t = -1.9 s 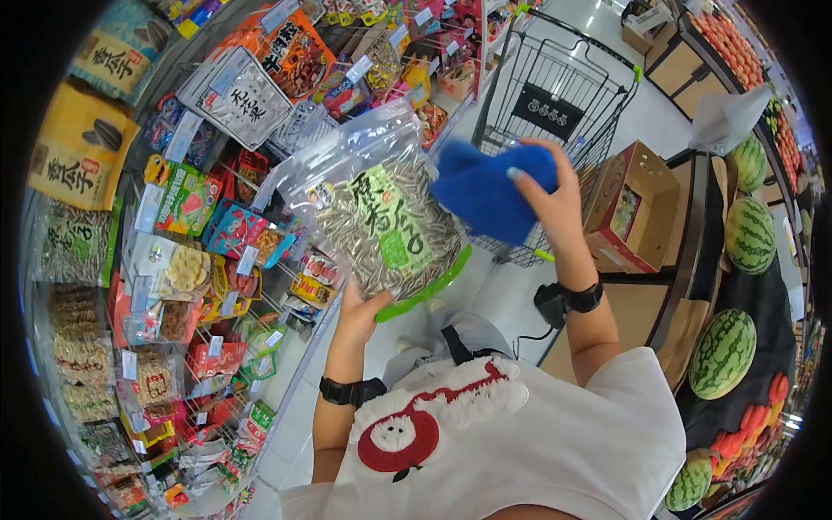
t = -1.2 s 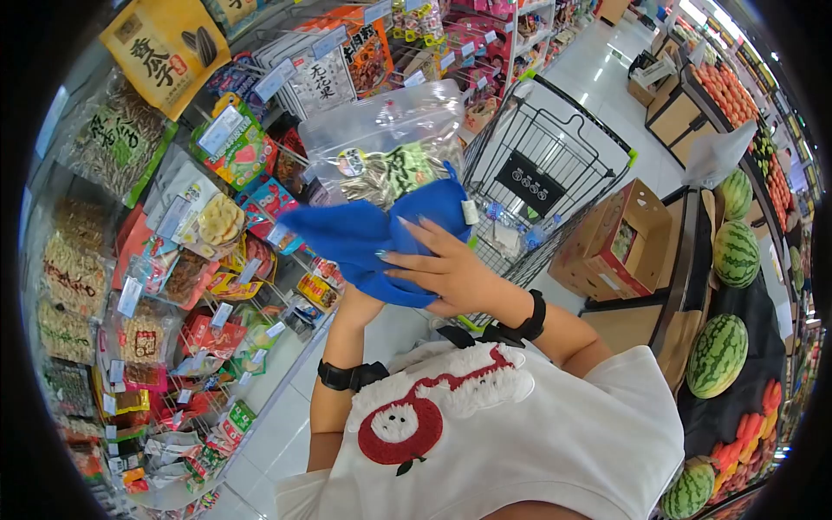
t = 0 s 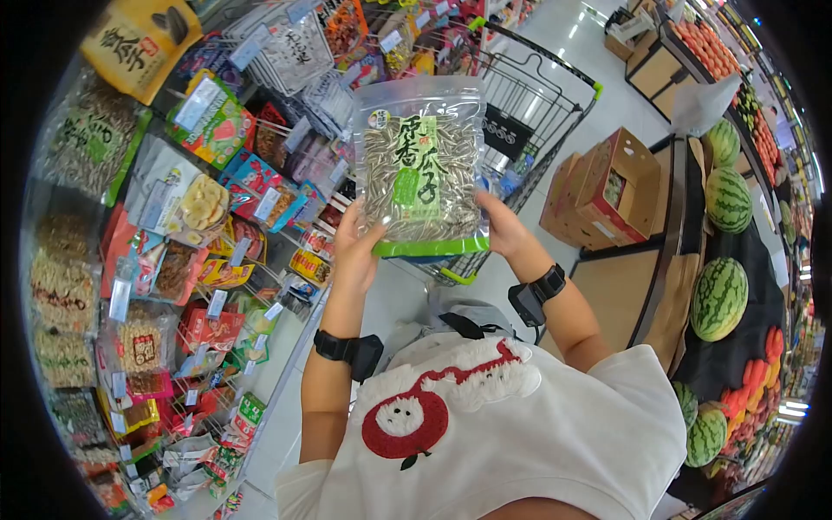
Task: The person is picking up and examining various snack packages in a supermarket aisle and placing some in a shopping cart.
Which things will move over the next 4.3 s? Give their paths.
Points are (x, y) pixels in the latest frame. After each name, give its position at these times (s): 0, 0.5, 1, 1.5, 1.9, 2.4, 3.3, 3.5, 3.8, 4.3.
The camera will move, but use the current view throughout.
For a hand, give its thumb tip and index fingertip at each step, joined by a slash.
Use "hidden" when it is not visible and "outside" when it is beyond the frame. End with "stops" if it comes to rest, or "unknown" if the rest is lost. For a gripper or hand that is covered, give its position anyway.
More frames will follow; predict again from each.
blue cloth: (435, 259) (463, 240) (456, 272) (432, 221) (233, 250) (93, 303) (86, 353) (93, 383) (123, 367) (131, 322)
green-trimmed bag of striped sunflower seeds: (421, 169) (438, 198) (435, 219) hidden hidden hidden hidden hidden hidden hidden
pale seed bag with red lettering: (65, 286) (65, 286) (65, 286) (65, 286) (65, 286) (53, 292) (61, 348) (69, 368) (88, 369) (107, 277)
left hand: (383, 223)/(371, 195) (427, 202)/(413, 196) (415, 220)/(402, 211) (430, 198)/(431, 192) (143, 277)/(131, 266) (76, 346)/(67, 355) (76, 413)/(63, 397) (85, 433)/(69, 404) (108, 423)/(90, 393) (150, 333)/(128, 307)
right hand: (474, 189)/(451, 185) (455, 208)/(458, 222) (444, 244)/(449, 254) (430, 204)/(422, 208) (254, 234)/(233, 214) (62, 282)/(63, 261) (42, 321)/(45, 323) (48, 346)/(47, 340) (76, 331)/(82, 330) (168, 343)/(122, 340)

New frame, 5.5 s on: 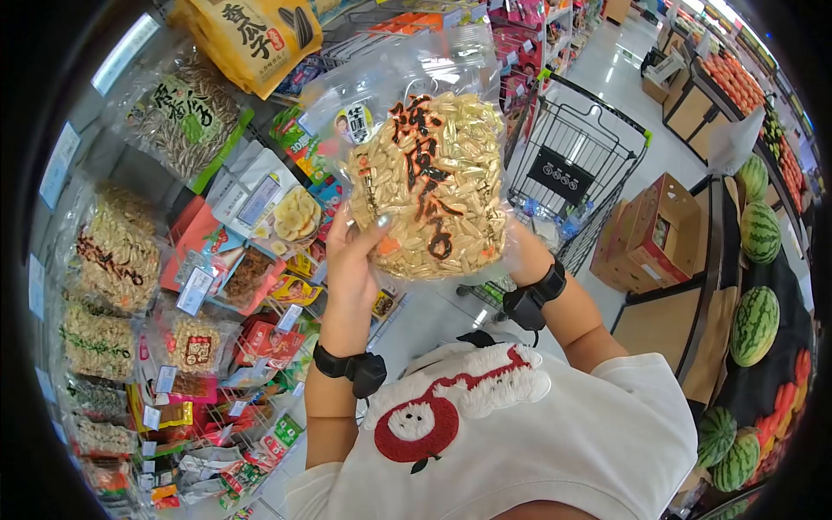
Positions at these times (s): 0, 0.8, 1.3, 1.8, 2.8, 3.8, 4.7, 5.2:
blue cloth: hidden (551, 255) (527, 280) (531, 287) (152, 388) (137, 369) (142, 474) (236, 442)
pale seed bag with red lettering: (422, 169) (517, 234) (503, 270) stops
pale seed bag with green lettering: (99, 341) (99, 341) (99, 341) (99, 341) (99, 341) (95, 342) (105, 425) (206, 445)
left hand: (386, 222)/(368, 185) (508, 228)/(492, 224) (495, 260)/(476, 259) (504, 256)/(507, 244) (128, 413)/(113, 411) (108, 390)/(103, 388) (122, 448)/(112, 435) (223, 479)/(206, 454)
right hand: (474, 199)/(436, 199) (539, 231)/(546, 240) (526, 261)/(529, 272) (523, 266)/(526, 265) (130, 376)/(112, 347) (106, 347)/(108, 337) (131, 466)/(116, 456) (218, 437)/(219, 419)

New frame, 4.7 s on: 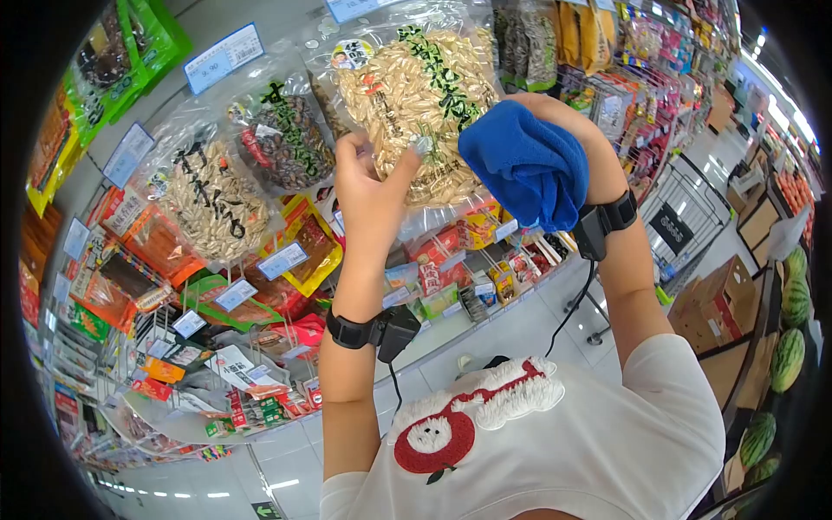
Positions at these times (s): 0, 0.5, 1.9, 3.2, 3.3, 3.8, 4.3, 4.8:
blue cloth: (524, 164) (580, 227) (654, 220) (619, 243) (616, 270) (663, 338) (691, 316) (656, 289)
pale seed bag with green lettering: (413, 114) (503, 239) (572, 206) (584, 245) (580, 235) (641, 274) (664, 281) (634, 275)
left hand: (412, 154)/(378, 141) (507, 285)/(487, 255) (593, 265)/(576, 227) (590, 237)/(616, 233) (592, 236)/(617, 233) (653, 253)/(671, 259) (670, 260)/(665, 264) (638, 252)/(628, 252)
right hand: (526, 142)/(506, 118) (616, 191)/(610, 185) (656, 248)/(660, 223) (627, 277)/(614, 253) (625, 300)/(612, 279) (676, 309)/(665, 308) (690, 294)/(687, 301) (652, 274)/(654, 285)

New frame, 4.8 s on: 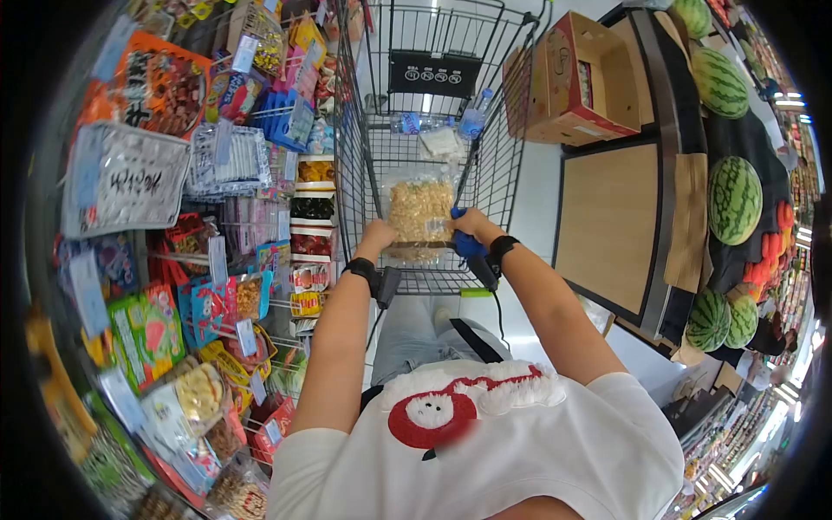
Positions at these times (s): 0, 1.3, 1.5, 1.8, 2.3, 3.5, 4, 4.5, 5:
blue cloth: (465, 240) (349, 457) outside outside outside outside outside outside outside
pale seed bag with green lettering: (421, 211) (421, 251) stops
left hand: (396, 224)/(384, 227) (329, 483)/(321, 480) outside outside outside outside outside outside outside
right hand: (445, 225)/(459, 225) (334, 457)/(330, 456) outside outside outside outside outside outside outside

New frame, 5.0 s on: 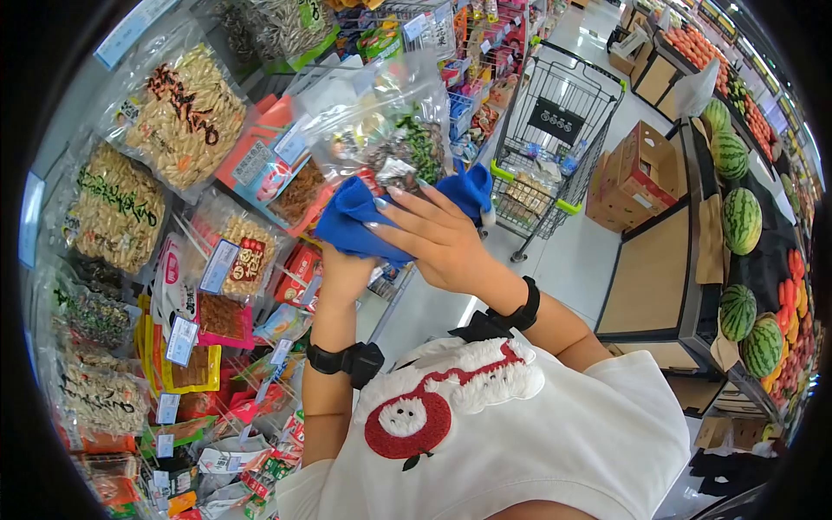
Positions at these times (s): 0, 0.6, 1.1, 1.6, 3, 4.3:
blue cloth: (390, 218) (491, 134) (399, 221) (432, 248) (553, 169) (553, 157)
bag of dark melon seeds: (387, 156) (395, 185) (411, 211) (408, 171) (555, 126) (574, 89)
left hand: (388, 234)/(375, 203) (370, 234)/(350, 180) (371, 247)/(401, 214) (381, 201)/(437, 186) (553, 125)/(553, 124) (612, 122)/(595, 101)
right hand: (419, 244)/(380, 227) (468, 178)/(457, 157) (414, 223)/(364, 203) (491, 244)/(457, 236) (577, 127)/(581, 123) (640, 92)/(618, 87)

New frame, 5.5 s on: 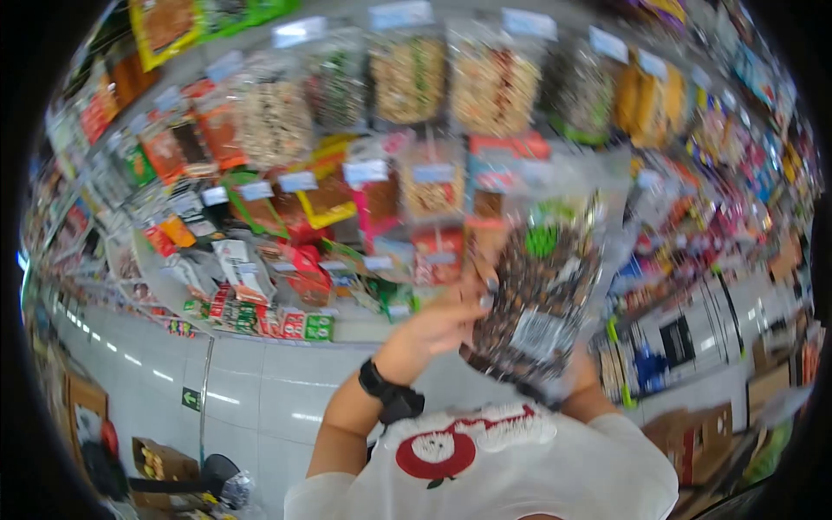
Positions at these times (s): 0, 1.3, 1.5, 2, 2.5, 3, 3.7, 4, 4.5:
pale seed bag with green lettering: (610, 370) (610, 370) (610, 370) (610, 370) (610, 370) (610, 370) (610, 370) (610, 370) (594, 376)
bag of dark melon seeds: (546, 279) (309, 99) (307, 102) (310, 104) (329, 93) (361, 100) hidden hidden hidden
left hand: (484, 305)/(504, 283) (297, 123)/(293, 114) (297, 123)/(294, 113) (301, 117)/(293, 104) (319, 109)/(314, 87) (360, 120)/(345, 90) (633, 343)/(637, 341) (616, 347)/(611, 347) (595, 346)/(589, 350)
right hand: (533, 270)/(497, 254) (332, 102)/(338, 94) (330, 103)/(338, 96) (336, 96)/(342, 91) (346, 93)/(364, 92) (419, 168)/(434, 151) (637, 382)/(633, 383) (636, 375)/(628, 378) (598, 395)/(593, 393)

